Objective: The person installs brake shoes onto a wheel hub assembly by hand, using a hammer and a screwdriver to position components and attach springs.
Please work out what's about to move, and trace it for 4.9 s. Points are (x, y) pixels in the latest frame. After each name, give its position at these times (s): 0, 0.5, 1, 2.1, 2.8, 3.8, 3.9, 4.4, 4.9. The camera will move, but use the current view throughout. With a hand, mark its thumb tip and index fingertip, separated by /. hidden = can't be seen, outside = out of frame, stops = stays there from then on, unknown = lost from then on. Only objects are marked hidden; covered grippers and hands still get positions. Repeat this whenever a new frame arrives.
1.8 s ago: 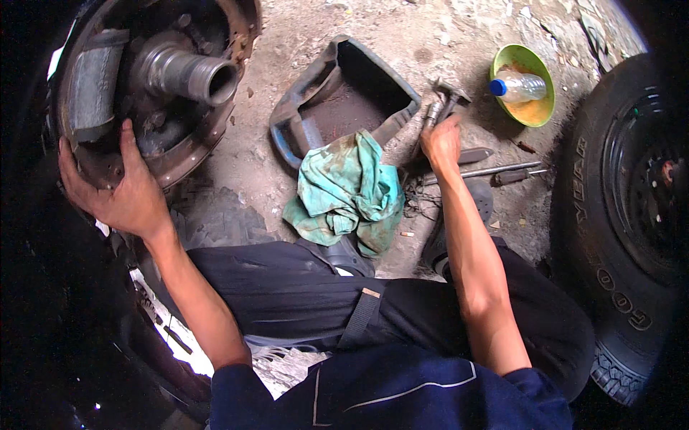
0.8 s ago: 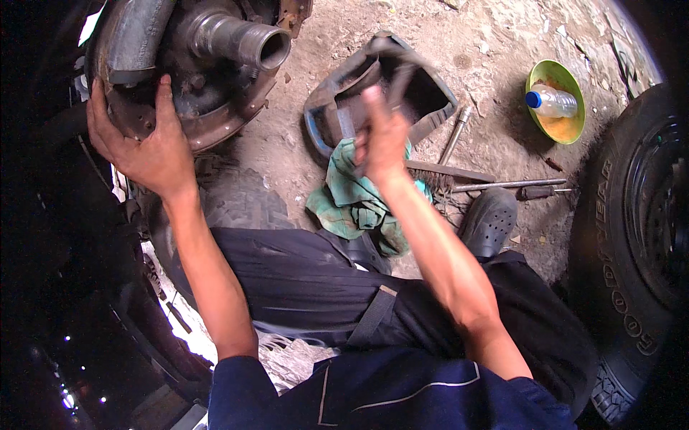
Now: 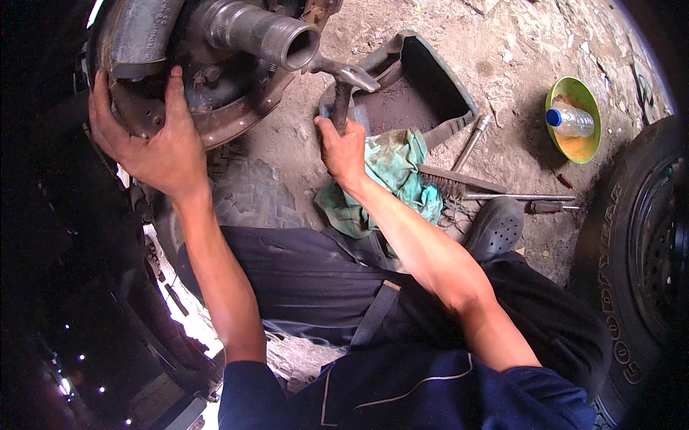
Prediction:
metal claw hammer: (342, 100) (423, 86) (510, 96) (501, 108) stops
curved rusty brake shoe: (221, 125) (231, 114) (223, 116) (238, 125) (254, 130) (410, 125) (413, 124) (417, 124) (404, 111)
left hand: (180, 67)/(110, 69) (178, 70)/(109, 64) (182, 73)/(114, 64) (195, 97)/(120, 84) (183, 156)/(140, 110) (318, 55)/(304, 48) (320, 57)/(309, 49) (309, 55)/(310, 53) (309, 58)/(304, 50)
right hand: (319, 117)/(326, 139) (404, 92)/(399, 108) (501, 104)/(513, 114) (258, 137)/(254, 97) (276, 160)/(286, 111) (339, 118)/(364, 107) (341, 112)/(363, 107) (346, 118)/(361, 120) (403, 165)/(368, 115)

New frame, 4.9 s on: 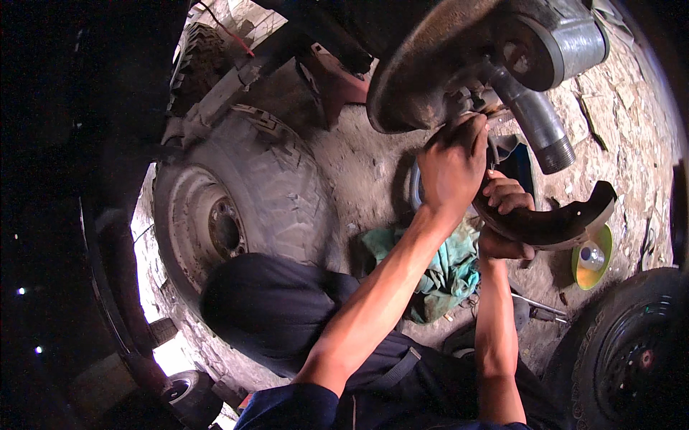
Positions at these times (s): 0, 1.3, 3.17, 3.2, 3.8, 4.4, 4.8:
curved rusty brake shoe: (541, 228) (531, 177) (456, 192) (456, 191) (453, 188) (521, 204) (505, 215)
curved rusty brake shoe with lever: hidden hidden (483, 123) (484, 121) (523, 61) (526, 59) (537, 64)
left hand: (484, 130)/(482, 119) (448, 125)/(451, 138) (440, 174)/(426, 134) (438, 174)/(424, 133) (436, 182)/(409, 122) (529, 230)/(542, 195) (508, 230)/(517, 190)
right hand: (530, 269)/(501, 208) (599, 183)/(551, 173) (476, 114)/(450, 125) (472, 112)/(450, 123) (520, 69)/(540, 72) (514, 65)/(536, 66) (521, 70)/(544, 69)

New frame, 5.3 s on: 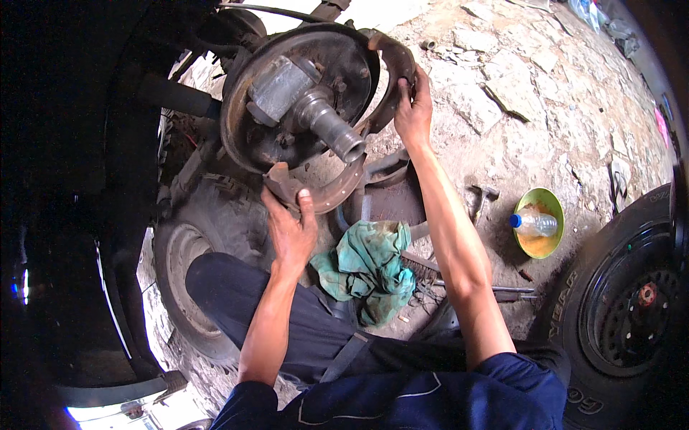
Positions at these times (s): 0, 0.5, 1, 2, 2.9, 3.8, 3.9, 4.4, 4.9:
curved rusty brake shoe: (323, 198) (303, 185) (285, 181) (286, 181) (287, 179) stops
curved rusty brake shoe with lever: (398, 67) (366, 57) (369, 62) (378, 58) (383, 50) (355, 52) (352, 53) (350, 53) (345, 51)
left hand: (306, 192)/(267, 177) (267, 176)/(232, 159) (259, 159)/(225, 138) (281, 152)/(239, 119) (281, 149)/(249, 116) (260, 151)/(235, 127) (259, 150)/(236, 126) (258, 150)/(235, 127) (267, 150)/(235, 113)
right hand: (396, 79)/(408, 63) (381, 74)/(379, 50) (387, 75)/(384, 53) (381, 66)/(388, 51) (388, 59)/(396, 46) (375, 68)/(374, 50) (374, 70)/(373, 50) (370, 66)/(368, 48) (312, 105)/(366, 44)

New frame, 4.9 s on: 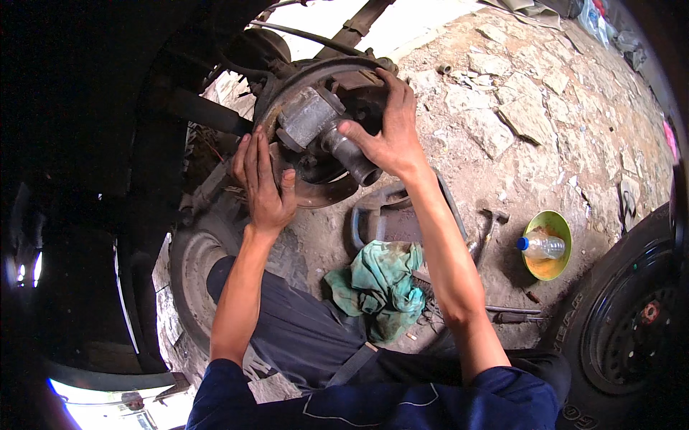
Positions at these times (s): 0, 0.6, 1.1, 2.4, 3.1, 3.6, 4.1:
curved rusty brake shoe: (310, 193) (306, 192) (309, 194) (306, 196) (291, 190) (292, 196) (290, 184)
curved rusty brake shoe with lever: (366, 80) (361, 78) (362, 79) (387, 106) stops
left hand: (291, 169)/(263, 133) (296, 177)/(279, 112) (315, 167)/(313, 100) (319, 162)/(351, 90) (325, 159)/(352, 97) (330, 173)/(347, 99) (327, 158)/(351, 96)
right hand: (335, 130)/(386, 73) (319, 129)/(381, 71) (320, 129)/(384, 71) (411, 157)/(414, 158) (280, 215)/(313, 176) (289, 223)/(314, 190) (277, 208)/(308, 177)

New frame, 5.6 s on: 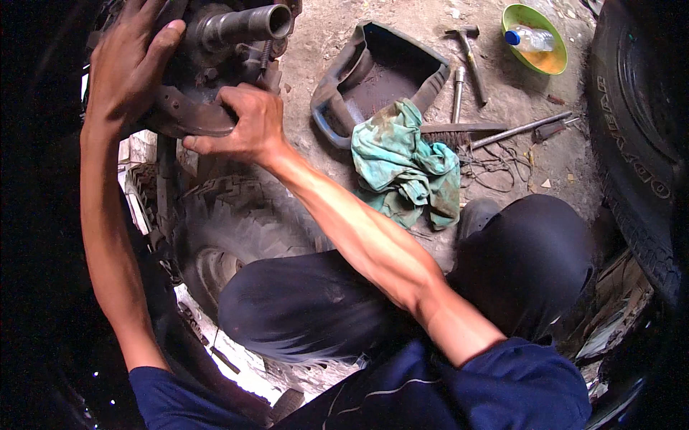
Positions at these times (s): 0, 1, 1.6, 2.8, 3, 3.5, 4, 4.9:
curved rusty brake shoe: (200, 117) (194, 119) (198, 120) (183, 96) (214, 98) (210, 108) (232, 107) (227, 105)
curved rusty brake shoe with lever: outside outside outside outside outside hidden hidden (285, 2)
left hand: (219, 33)/outside (184, 29)/outside (182, 36)/outside (151, 31)/(95, 54) (106, 67)/(99, 62) (88, 91)/(101, 65) (179, 48)/(120, 84) (174, 72)/(126, 105)
right hand: (191, 143)/(231, 109) (186, 144)/(218, 76) (192, 164)/(218, 86) (199, 99)/(201, 72) outside (163, 9)/outside unknown

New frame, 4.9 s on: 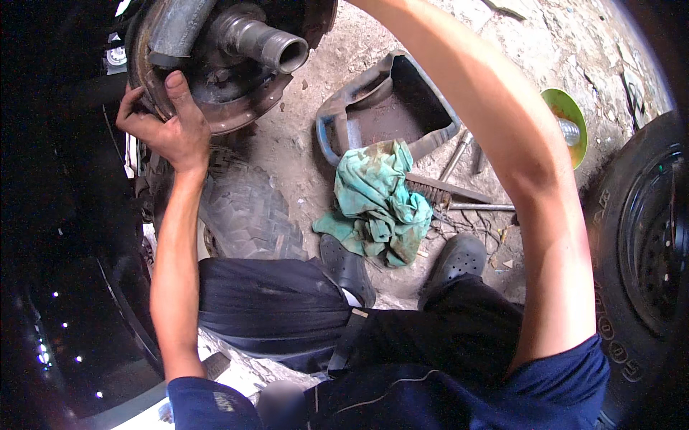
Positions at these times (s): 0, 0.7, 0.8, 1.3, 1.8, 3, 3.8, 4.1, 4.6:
curved rusty brake shoe: (226, 114) (225, 117) (223, 115) (218, 117) (209, 117) (217, 118) (226, 118) (234, 119) (234, 116)
curved rusty brake shoe with lever: (319, 16) (301, 1) outside outside outside outside outside outside outside
left hand: (186, 70)/(137, 85) (176, 71)/(141, 84) (172, 76)/(140, 87) (165, 87)/(138, 97) (144, 120)/(143, 89) (151, 90)/(153, 74) (164, 76)/(158, 67) (177, 66)/(158, 68) (161, 79)/(138, 94)

